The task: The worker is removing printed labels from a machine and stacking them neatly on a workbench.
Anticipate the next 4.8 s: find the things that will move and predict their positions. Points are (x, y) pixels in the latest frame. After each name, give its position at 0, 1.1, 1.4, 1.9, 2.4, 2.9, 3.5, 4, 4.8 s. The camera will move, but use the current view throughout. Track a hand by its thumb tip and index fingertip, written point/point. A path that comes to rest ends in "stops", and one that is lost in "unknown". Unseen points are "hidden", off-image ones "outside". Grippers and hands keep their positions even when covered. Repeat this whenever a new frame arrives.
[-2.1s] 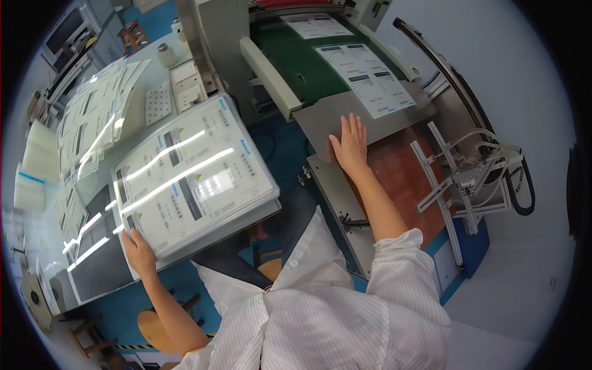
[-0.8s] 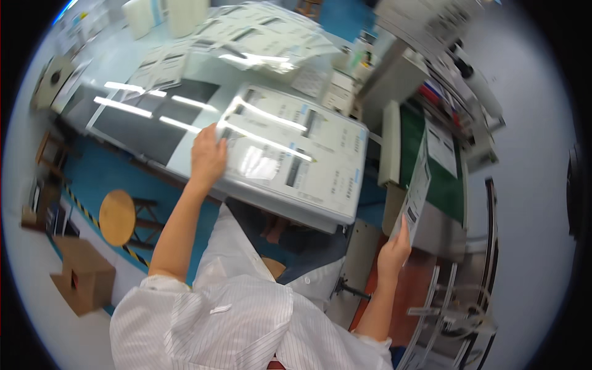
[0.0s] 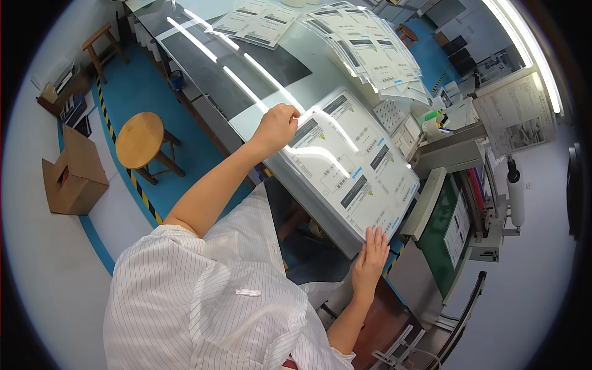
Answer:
printed label sheet: (457, 227) (457, 227) (457, 227) (457, 227) (457, 227) (428, 283) (416, 281) (437, 227) (348, 168)
left hand: (295, 119)/(296, 115) (297, 115)/(297, 116) (298, 116)/(295, 117) (291, 108)/(284, 110) (285, 101)/(276, 105) (286, 108)/(278, 112) (289, 110)/(282, 115) (301, 117)/(301, 108) (298, 129)/(293, 120)
right hand: (366, 247)/(371, 229) (358, 240)/(371, 226) (354, 237)/(373, 225) (350, 236)/(373, 223) (408, 271)/(420, 277) (410, 280)/(422, 285) (374, 280)/(396, 279) (404, 283)/(415, 266) (367, 248)/(371, 230)

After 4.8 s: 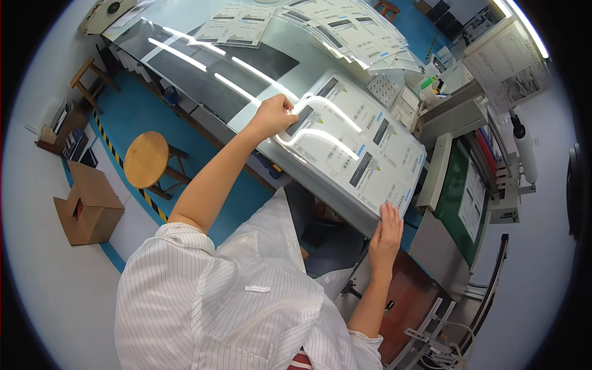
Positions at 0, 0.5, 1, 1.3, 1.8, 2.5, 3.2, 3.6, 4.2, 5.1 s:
printed label sheet: (472, 199) (472, 199) (472, 199) (472, 199) (472, 199) (454, 253) (431, 218) (355, 162) (353, 149) (355, 149)
left hand: (295, 118)/(289, 111) (296, 115)/(291, 107) (279, 122)/(282, 117) (271, 115)/(281, 119) (285, 112)/(280, 110) (269, 109)/(265, 115) (308, 117)/(302, 105) (300, 120)/(301, 124) (298, 116)/(294, 101) (291, 111)/(286, 102)
right hand: (384, 224)/(384, 206) (378, 221)/(393, 206) (379, 221)/(402, 213) (380, 218)/(402, 211) (376, 214)/(400, 210) (420, 280)/(435, 275) (425, 262)/(427, 250) (397, 244)/(394, 231) (393, 232)/(394, 216) (381, 234)/(393, 218)

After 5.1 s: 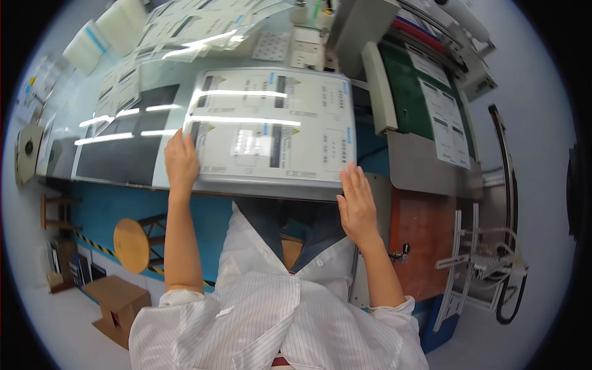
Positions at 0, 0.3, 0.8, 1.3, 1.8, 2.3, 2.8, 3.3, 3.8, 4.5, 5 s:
printed label sheet: (446, 122) (446, 122) (452, 147) (441, 160) (439, 163) (289, 126) (267, 116) (266, 122) (274, 125) (262, 125) (262, 125)
printed label sheet: (426, 63) (426, 63) (426, 63) (426, 63) (426, 63) (426, 63) (426, 63) (426, 63) (426, 63) (426, 63) (450, 156)
left hand: (189, 136)/(183, 130) (183, 136)/(182, 132) (180, 136)/(175, 134) (180, 138)/(177, 140) (193, 134)/(188, 134) (173, 124)/(203, 131) (183, 153)/(180, 152) (185, 158)/(178, 154) (193, 137)/(184, 129) (184, 138)/(175, 131) (184, 137)/(175, 131)
right hand: (346, 193)/(348, 170) (392, 165)/(392, 155) (426, 159)/(439, 157) (415, 176)/(429, 173) (418, 187)/(419, 169) (341, 199)/(320, 187) (333, 173)/(330, 157) (335, 183)/(332, 166) (345, 165)/(356, 146) (417, 164)/(433, 162) (431, 164)/(440, 163)

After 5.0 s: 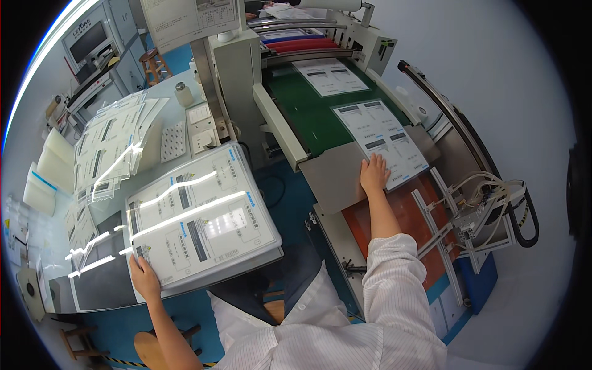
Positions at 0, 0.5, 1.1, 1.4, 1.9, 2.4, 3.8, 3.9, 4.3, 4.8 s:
printed label sheet: (380, 141) (370, 171) (187, 221) (193, 241) (174, 242) (183, 231) (200, 216) stops
printed label sheet: (330, 76) (330, 76) (330, 76) (330, 76) (330, 76) (330, 76) (330, 76) (330, 76) (384, 139) (319, 136)
left hand: (140, 258)/(132, 255) (140, 257)/(133, 254) (137, 257)/(125, 252) (136, 255)/(146, 253) (140, 269)/(139, 266) (144, 277)/(136, 267) (140, 269)/(135, 262) (140, 265)/(134, 259) (143, 261)/(133, 252) (148, 261)/(135, 252)
right hand: (364, 161)/(374, 153) (347, 217)/(355, 190) (291, 247)/(264, 241) (264, 263)/(247, 264) (250, 258)/(232, 261) (263, 246)/(247, 232) (313, 200)/(321, 178) (345, 186)/(354, 165) (387, 183)/(390, 169) (346, 209)/(336, 194)

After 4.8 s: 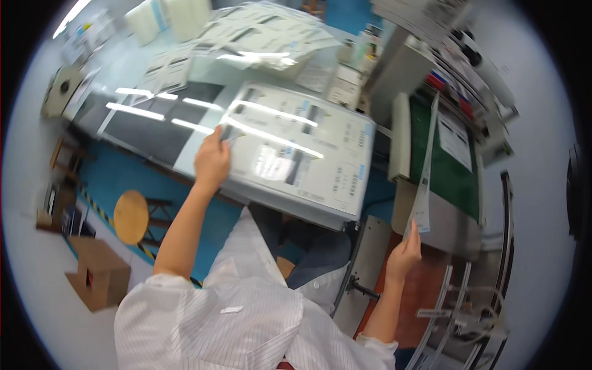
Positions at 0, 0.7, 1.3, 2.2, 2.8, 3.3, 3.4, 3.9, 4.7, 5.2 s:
printed label sheet: (426, 171) (259, 148) (279, 139) (294, 147) (294, 147) (294, 147) (294, 147) (294, 147) hidden hidden
printed label sheet: (454, 141) (454, 141) (454, 141) (454, 141) (456, 208) (451, 209) (445, 211) (431, 218) (283, 145) (286, 144)
left hand: (225, 142)/(220, 126) (212, 146)/(212, 144) (210, 147)/(208, 143) (210, 139)/(212, 135) (211, 139)/(214, 136) (214, 137)/(215, 136) (214, 136)/(215, 135) (208, 138)/(212, 137) (215, 145)/(217, 148) (212, 146)/(210, 145)
right hand: (411, 235)/(414, 219) (346, 215)/(338, 199) (344, 209)/(352, 191) (380, 200)/(384, 192) (434, 220)/(446, 221) (429, 216)/(441, 220) (416, 220)/(433, 221) (405, 236)/(415, 224) (339, 210)/(327, 192) (327, 209)/(333, 186)

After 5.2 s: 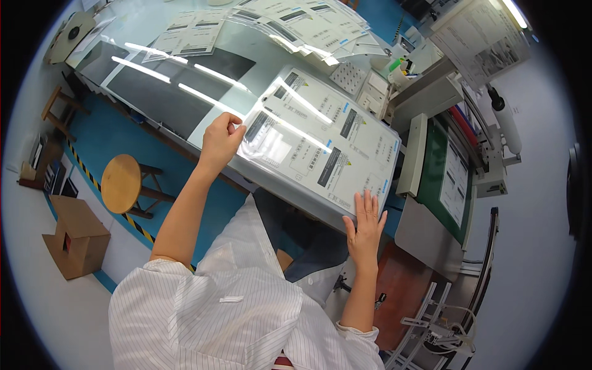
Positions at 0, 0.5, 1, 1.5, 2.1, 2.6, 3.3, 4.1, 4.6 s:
printed label sheet: (454, 183) (454, 183) (454, 183) (454, 183) (468, 240) (454, 258) (286, 172) (297, 146) (293, 151)
left hand: (242, 127)/(238, 126) (242, 113)/(245, 110) (251, 113)/(247, 105) (237, 111)/(230, 102) (242, 111)/(236, 103) (250, 113)/(244, 104) (229, 98)/(255, 115) (267, 96)/(263, 91) (241, 126)/(245, 123)
right hand: (347, 216)/(358, 195) (347, 216)/(360, 196) (402, 222)/(414, 216) (420, 223)/(432, 227) (415, 226)/(425, 226) (390, 252)/(403, 245) (366, 238)/(356, 222) (365, 231)/(358, 208) (364, 223)/(357, 204)

